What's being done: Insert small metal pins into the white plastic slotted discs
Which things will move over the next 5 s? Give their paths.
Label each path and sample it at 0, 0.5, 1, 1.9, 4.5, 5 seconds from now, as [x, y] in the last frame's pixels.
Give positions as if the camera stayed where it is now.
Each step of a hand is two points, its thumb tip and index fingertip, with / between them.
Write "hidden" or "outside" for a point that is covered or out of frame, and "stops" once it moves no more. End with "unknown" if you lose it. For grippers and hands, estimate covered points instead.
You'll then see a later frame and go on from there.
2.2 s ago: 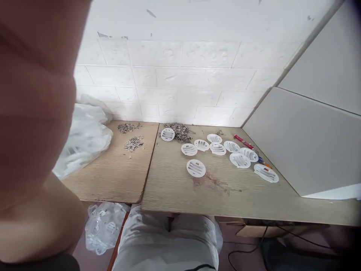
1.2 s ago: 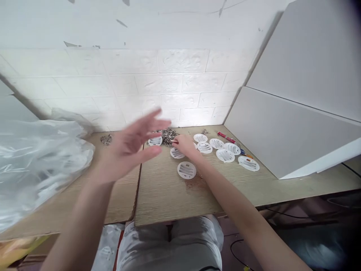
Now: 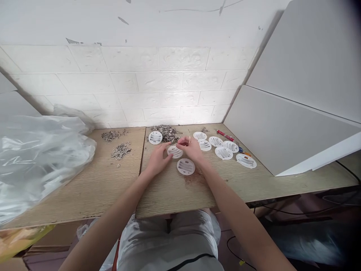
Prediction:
white slotted plastic disc: [175, 151] [168, 148] [171, 148] [168, 151] [191, 157] [191, 157]
black cable: [193, 258] [193, 258] [193, 258] [193, 258] [173, 214] [144, 228]
left hand: [172, 154]/[172, 144] [168, 151]/[167, 146] [174, 149]/[170, 146] [172, 146]/[170, 146] unknown
right hand: [177, 145]/[177, 143] [178, 144]/[175, 144] [177, 145]/[176, 146] [172, 145]/[173, 145] [213, 224]/[208, 223] [194, 226]/[191, 231]

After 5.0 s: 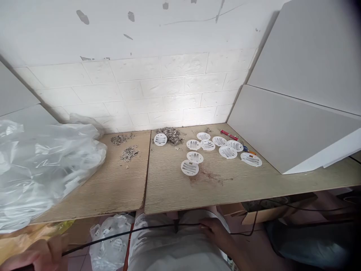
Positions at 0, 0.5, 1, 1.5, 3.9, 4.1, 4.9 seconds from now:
white slotted plastic disc: [195, 157] [195, 157] [195, 157] [186, 146] [173, 154] stops
black cable: [152, 227] [163, 234] [196, 225] stops
thin wooden stick tool: hidden hidden [197, 134] [195, 135] [181, 153] stops
right hand: [201, 225]/[198, 230] [203, 234]/[202, 237] [191, 136]/[196, 144] [196, 133]/[190, 140] [180, 153]/[179, 155] stops

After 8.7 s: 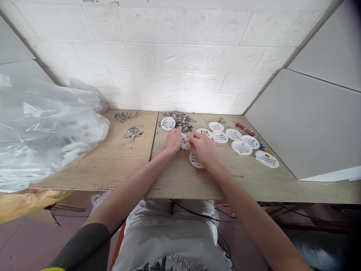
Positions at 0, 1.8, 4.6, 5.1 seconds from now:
left hand: [180, 128]/[179, 135] [182, 132]/[180, 136] [186, 135]/[184, 132] [186, 135]/[184, 132]

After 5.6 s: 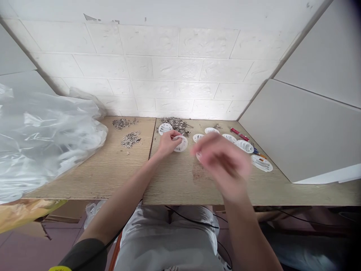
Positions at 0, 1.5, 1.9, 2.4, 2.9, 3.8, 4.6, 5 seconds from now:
white slotted plastic disc: [180, 143] [179, 158] [180, 161] [183, 157] [174, 150] [164, 146] [163, 148] [163, 149]
white slotted plastic disc: [200, 157] [200, 157] [200, 157] [204, 159] [206, 161] [199, 144] stops
thin wooden stick tool: hidden [182, 141] [185, 142] [191, 144] [212, 166] [194, 129] [210, 127] [216, 127]
left hand: [182, 140]/[182, 137] [180, 157]/[175, 157] [181, 158]/[175, 158] [185, 151]/[182, 149] [173, 148]/[176, 148] [168, 145]/[166, 143] stops

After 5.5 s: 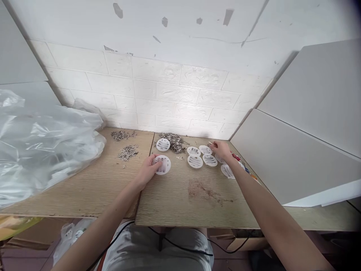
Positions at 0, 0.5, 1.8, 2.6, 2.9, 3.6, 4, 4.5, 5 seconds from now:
white slotted plastic disc: [162, 165] [162, 165] [178, 162] [175, 162] [178, 163] [172, 161] [175, 166] [176, 159] [177, 160]
thin wooden stick tool: [212, 145] [217, 140] [210, 165] hidden hidden [186, 152] [190, 153] stops
small metal pin: hidden [209, 145] [185, 165] hidden hidden hidden hidden hidden hidden
left hand: [164, 162]/[164, 159] [165, 162]/[164, 160] [186, 167]/[186, 163] [180, 160]/[177, 163] [185, 161]/[181, 165] [178, 156]/[176, 158] [179, 164]/[174, 158] [177, 159]/[177, 156] [176, 155]/[179, 156]
right hand: [212, 146]/[213, 150] [213, 146]/[211, 145] [186, 166]/[193, 167] unknown

